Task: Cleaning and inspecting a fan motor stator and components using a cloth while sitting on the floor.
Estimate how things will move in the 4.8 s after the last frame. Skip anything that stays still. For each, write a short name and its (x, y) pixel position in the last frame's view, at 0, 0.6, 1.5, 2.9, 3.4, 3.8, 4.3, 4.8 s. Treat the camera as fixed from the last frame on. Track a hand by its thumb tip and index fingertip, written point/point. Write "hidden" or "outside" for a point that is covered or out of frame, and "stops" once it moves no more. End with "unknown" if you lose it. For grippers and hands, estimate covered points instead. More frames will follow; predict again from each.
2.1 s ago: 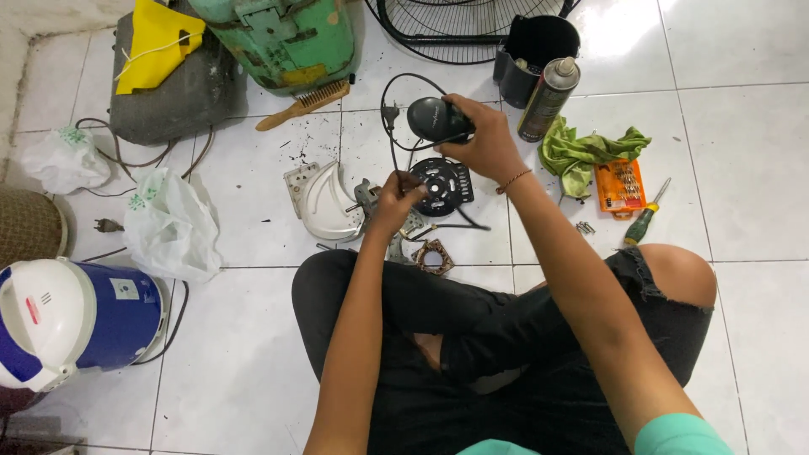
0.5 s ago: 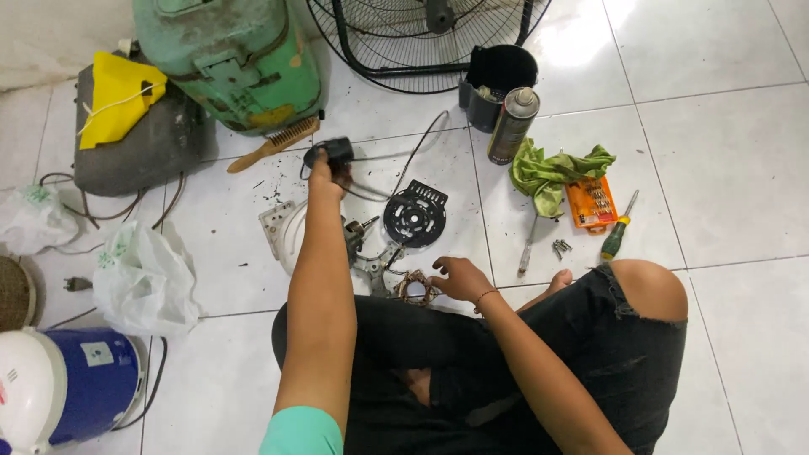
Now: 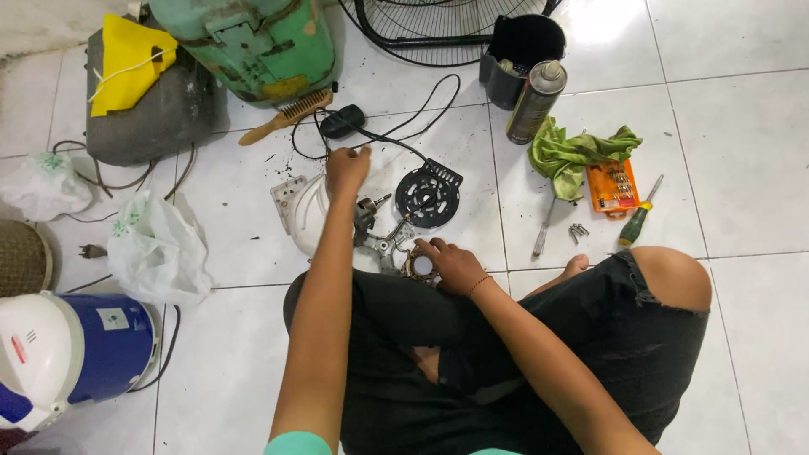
copper-wound motor stator: (421, 265) (422, 250) (400, 227) (400, 245) (407, 246) (411, 245) (411, 239) (408, 235)
green cloth: (575, 154) (575, 154) (568, 147) (466, 213) (438, 220) (433, 226) (444, 219) (448, 230)
left hand: (367, 149)/(357, 157) (389, 198)/(381, 203) (381, 222)/(398, 206) (377, 226)/(419, 216) (387, 222)/(414, 209) (391, 217)/(414, 211) (393, 215)/(410, 209) (386, 214)/(405, 209)
right hand: (445, 283)/(420, 240) (419, 271)/(427, 228) (534, 183)/(565, 141) (480, 189)/(477, 181) (438, 238)/(437, 219) (437, 234)/(438, 215) (452, 223)/(451, 215) (454, 227)/(449, 217)

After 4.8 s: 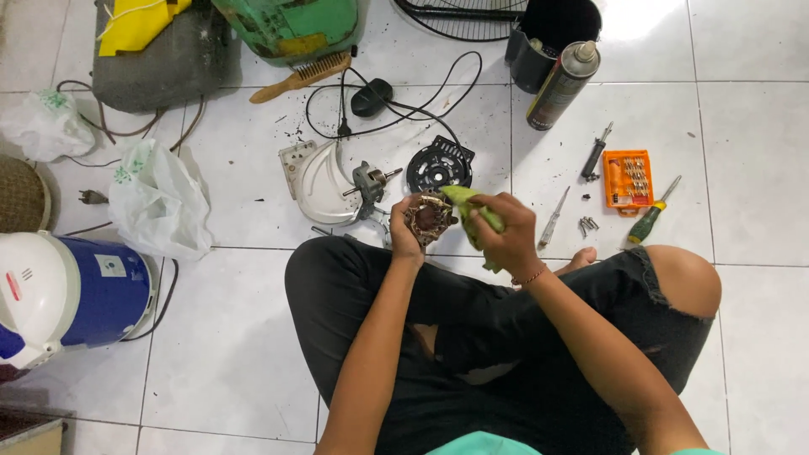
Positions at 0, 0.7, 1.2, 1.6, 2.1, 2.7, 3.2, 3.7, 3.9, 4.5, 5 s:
copper-wound motor stator: (429, 217) (422, 220) (417, 217) (414, 213) (417, 218) (426, 217) (420, 215) (425, 202) (434, 201) stops
green cloth: (474, 214) (459, 208) (452, 208) (445, 198) (448, 206) (473, 204) (461, 230) (459, 211) (471, 232) (466, 237) (472, 233)
left hand: (401, 197)/(420, 194) (398, 197)/(414, 201) (396, 197)/(408, 201) (391, 195)/(408, 196) (394, 192)/(411, 197) (400, 194)/(418, 200) (396, 192)/(416, 191) (401, 189)/(423, 185) (413, 190)/(429, 188) (441, 191)/(420, 198) (432, 197)/(424, 198)
right hand: (472, 214)/(468, 204) (447, 227)/(448, 220) (447, 234)/(442, 229) (442, 225)/(440, 219) (440, 226)/(442, 221) (468, 197)/(473, 186) (447, 215)/(447, 203) (445, 219)/(454, 200) (460, 206)/(464, 192) stops

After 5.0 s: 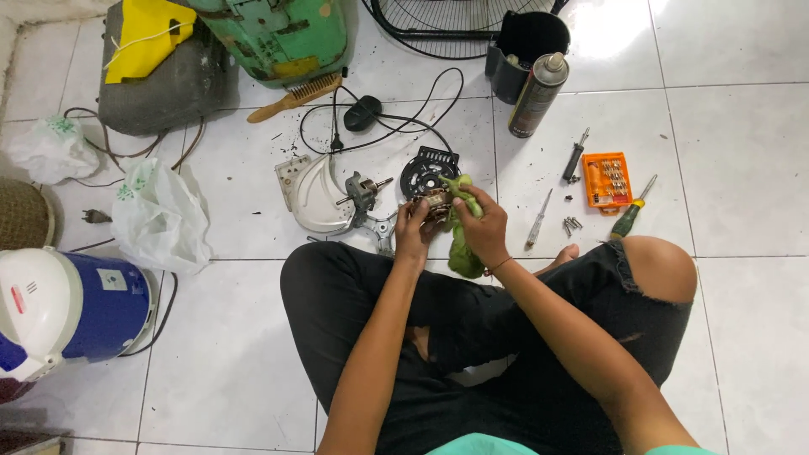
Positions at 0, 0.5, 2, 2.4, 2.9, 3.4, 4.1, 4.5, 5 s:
copper-wound motor stator: (432, 206) (432, 213) (439, 217) (449, 225) (430, 220) (427, 227) (420, 219) (415, 222) (431, 222)
green cloth: (464, 231) (465, 228) (464, 234) (466, 238) (472, 195) (435, 214) (453, 215) (439, 213) (457, 243)
left hand: (425, 199)/(418, 201) (422, 206)/(418, 210) (427, 200)/(437, 209) (436, 203)/(438, 197) (406, 194)/(417, 199) (415, 197)/(434, 205) (398, 182)/(404, 193) (394, 182)/(410, 213) (428, 203)/(433, 204)
right hand: (453, 202)/(454, 190) (459, 202)/(461, 192) (449, 208)/(451, 186) (457, 206)/(456, 194) (457, 199)/(466, 170) (422, 240)/(426, 194) (452, 217)/(444, 192) (444, 241)/(434, 214) (455, 224)/(465, 183)

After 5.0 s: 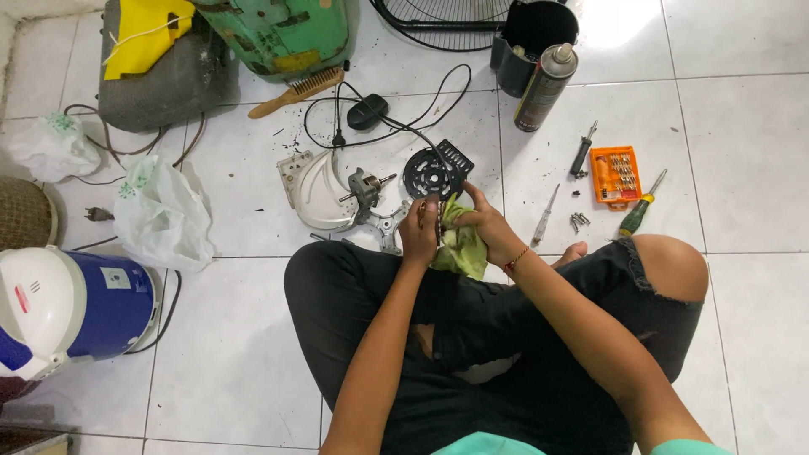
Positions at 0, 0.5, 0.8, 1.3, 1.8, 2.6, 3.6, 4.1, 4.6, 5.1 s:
green cloth: (460, 243) (458, 245) (452, 239) (462, 238) (427, 224) (468, 243) (474, 255) (446, 245) (485, 196) (436, 216)
left hand: (430, 203)/(436, 204) (430, 202)/(439, 214) (429, 204)/(442, 211) (428, 206)/(437, 201) (413, 194)/(427, 204) (445, 226)/(434, 202) (469, 233)/(446, 199) (431, 206)/(442, 219) (402, 188)/(414, 192) (393, 193)/(416, 201)
right hand: (458, 223)/(467, 182) (453, 237)/(461, 175) (455, 243)/(454, 173) (461, 219)/(467, 181) (438, 244)/(430, 203) (466, 209)/(464, 196) (465, 203)/(464, 193) (442, 211)/(455, 176) (472, 186)/(498, 154) (449, 232)/(436, 222)

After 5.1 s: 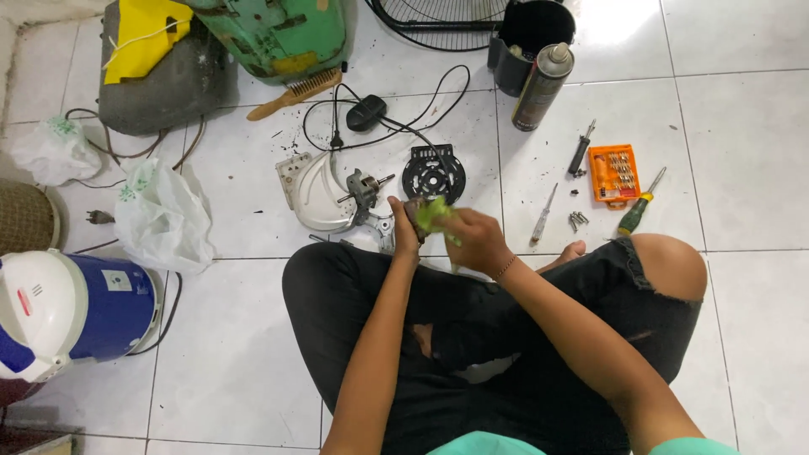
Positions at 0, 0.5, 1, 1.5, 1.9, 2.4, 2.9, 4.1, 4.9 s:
copper-wound motor stator: (417, 217) (440, 220) (442, 225) (443, 230) (440, 222) (444, 227) (441, 221) (406, 207) (412, 202)
green cloth: (435, 215) (455, 199) (442, 204) (443, 204) (465, 207) (457, 216) (469, 223) (451, 204) (434, 222)
left hand: (392, 192)/(416, 200) (463, 230)/(448, 213) (455, 244)/(443, 203) (457, 245)/(450, 206) (459, 242)/(445, 205) (464, 242)/(439, 193) (449, 238)/(441, 198) (383, 195)/(414, 192) (387, 201)/(417, 195)
right hand: (448, 231)/(435, 221) (465, 210)/(453, 190) (463, 225)/(442, 216) (463, 216)/(447, 202) (459, 211)/(452, 193) (435, 229)/(446, 202) (470, 190)/(464, 191) (455, 200)/(462, 181) (429, 230)/(437, 216)

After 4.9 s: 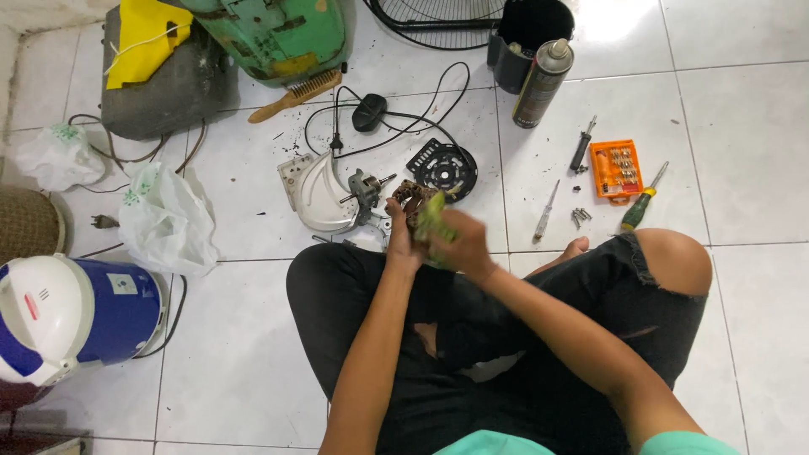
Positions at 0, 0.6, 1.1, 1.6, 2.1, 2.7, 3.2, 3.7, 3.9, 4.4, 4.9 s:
copper-wound motor stator: (410, 202) (422, 209) (428, 204) (423, 224) (430, 226) (438, 229) (439, 227) (428, 218) (423, 216) (417, 211) hidden
green cloth: (432, 221) (451, 211) (419, 222) (435, 211) (431, 222) (459, 218) (464, 237) (462, 233) (456, 211) (478, 191) (416, 218)
left hand: (384, 201)/(414, 195) (405, 198)/(421, 198) (401, 197)/(424, 197) (392, 196)/(427, 199) (415, 196)/(437, 206) (451, 227)/(439, 210) (450, 215)/(430, 214) (452, 226)/(419, 196) (449, 217)/(417, 190) (387, 202)/(409, 189) (402, 203)/(420, 196)
right hand: (428, 229)/(436, 215) (436, 218)/(449, 205) (421, 239)/(420, 225) (444, 220)/(438, 209) (448, 222)/(432, 212) (461, 210)/(453, 197) (454, 205)/(471, 226) (450, 213)/(464, 229) (454, 205)/(463, 204) (481, 196)/(483, 168) (409, 238)/(420, 218)

